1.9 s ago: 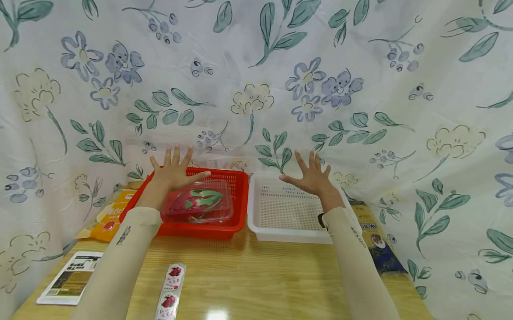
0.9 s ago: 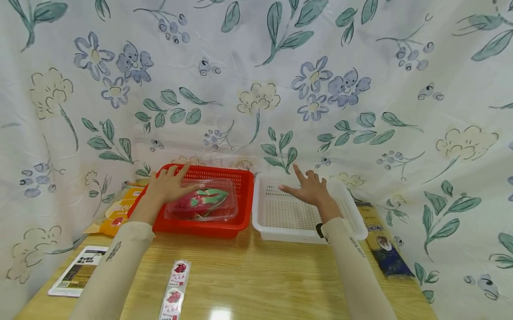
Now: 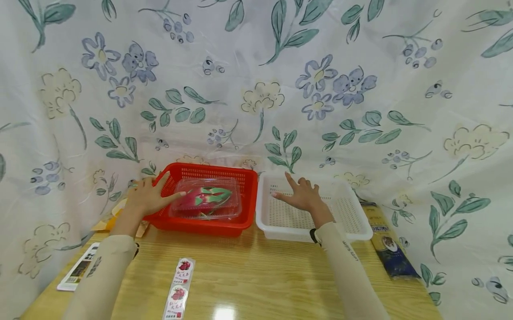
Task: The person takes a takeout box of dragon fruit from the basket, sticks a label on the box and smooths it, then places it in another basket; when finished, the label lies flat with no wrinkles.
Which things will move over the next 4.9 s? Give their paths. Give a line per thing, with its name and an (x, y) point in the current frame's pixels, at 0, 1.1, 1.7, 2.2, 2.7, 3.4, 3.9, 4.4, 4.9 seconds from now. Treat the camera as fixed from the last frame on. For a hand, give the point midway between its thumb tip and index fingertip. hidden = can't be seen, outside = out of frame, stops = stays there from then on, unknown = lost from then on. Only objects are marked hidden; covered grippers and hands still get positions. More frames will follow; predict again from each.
left hand: (169, 183) (147, 194) (143, 200) stops
right hand: (275, 184) (262, 189) (255, 191) (249, 189) (244, 190) (235, 194) (233, 195) (232, 198) (228, 201)

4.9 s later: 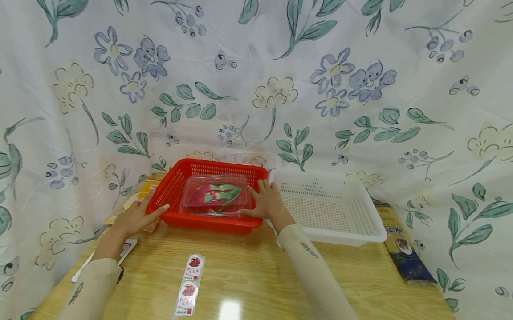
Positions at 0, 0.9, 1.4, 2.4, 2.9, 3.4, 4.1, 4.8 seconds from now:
clear plastic takeout box of dragon fruit: (216, 196) (214, 195) (208, 195) (205, 195) (204, 194) stops
right hand: (238, 198) (234, 200) (228, 203) (223, 201) (220, 197) (219, 194) stops

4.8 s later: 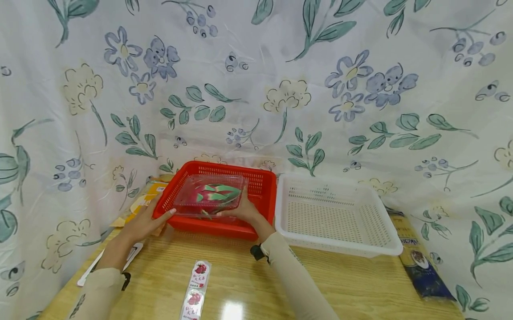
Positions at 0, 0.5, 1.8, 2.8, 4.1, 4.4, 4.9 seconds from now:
clear plastic takeout box of dragon fruit: (209, 196) (209, 195) (211, 192) (216, 187) (221, 185) (219, 186) (217, 191)
left hand: (162, 202) (162, 202) (161, 203) (161, 204) (169, 188) (177, 187) (182, 187)
right hand: (226, 195) (226, 193) (229, 189) (237, 188) (244, 186) (245, 188) (245, 190)

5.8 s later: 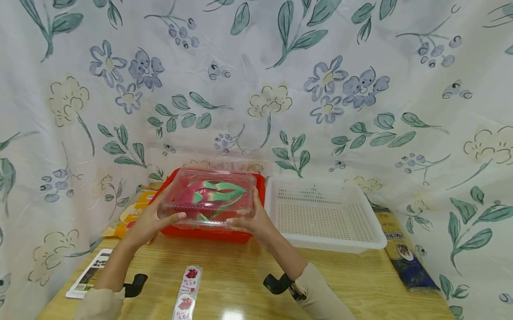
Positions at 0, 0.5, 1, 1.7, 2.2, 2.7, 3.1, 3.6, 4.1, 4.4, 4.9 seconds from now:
clear plastic takeout box of dragon fruit: (208, 198) (209, 201) (210, 203) (213, 207) (216, 212) (221, 219) (225, 225) (228, 230) (234, 238) (238, 243) (240, 251)
left hand: (174, 197) (175, 202) (176, 205) (177, 212) (181, 216) (184, 223) (188, 228) (191, 234) (195, 243) (198, 248) (199, 255)
right hand: (236, 199) (238, 203) (239, 204) (242, 208) (246, 214) (251, 220) (256, 229) (261, 235) (266, 243) (269, 247) (272, 257)

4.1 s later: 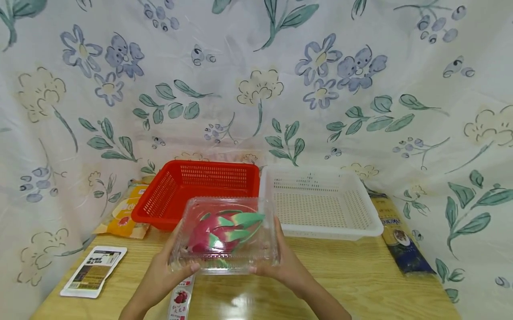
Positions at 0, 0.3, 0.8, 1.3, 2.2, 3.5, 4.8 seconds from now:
clear plastic takeout box of dragon fruit: (225, 234) (229, 239) (231, 247) (231, 253) (234, 259) (240, 266) (242, 267)
left hand: (185, 241) (188, 246) (190, 252) (190, 259) (195, 265) (201, 273) (206, 271)
right hand: (258, 238) (261, 242) (264, 252) (264, 258) (267, 263) (273, 269) (274, 272)

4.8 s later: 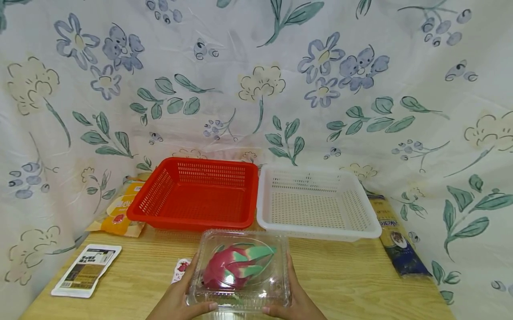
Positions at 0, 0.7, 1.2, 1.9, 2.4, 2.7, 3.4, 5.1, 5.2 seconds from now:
strip of dragon fruit labels: (180, 273) (180, 273) (180, 273) (180, 273) (180, 273) (180, 273) (180, 273) (181, 286) (181, 286)
left hand: (203, 273) (204, 271) (206, 270) (206, 268) (208, 270) (209, 271) (209, 274) (172, 299) (173, 298)

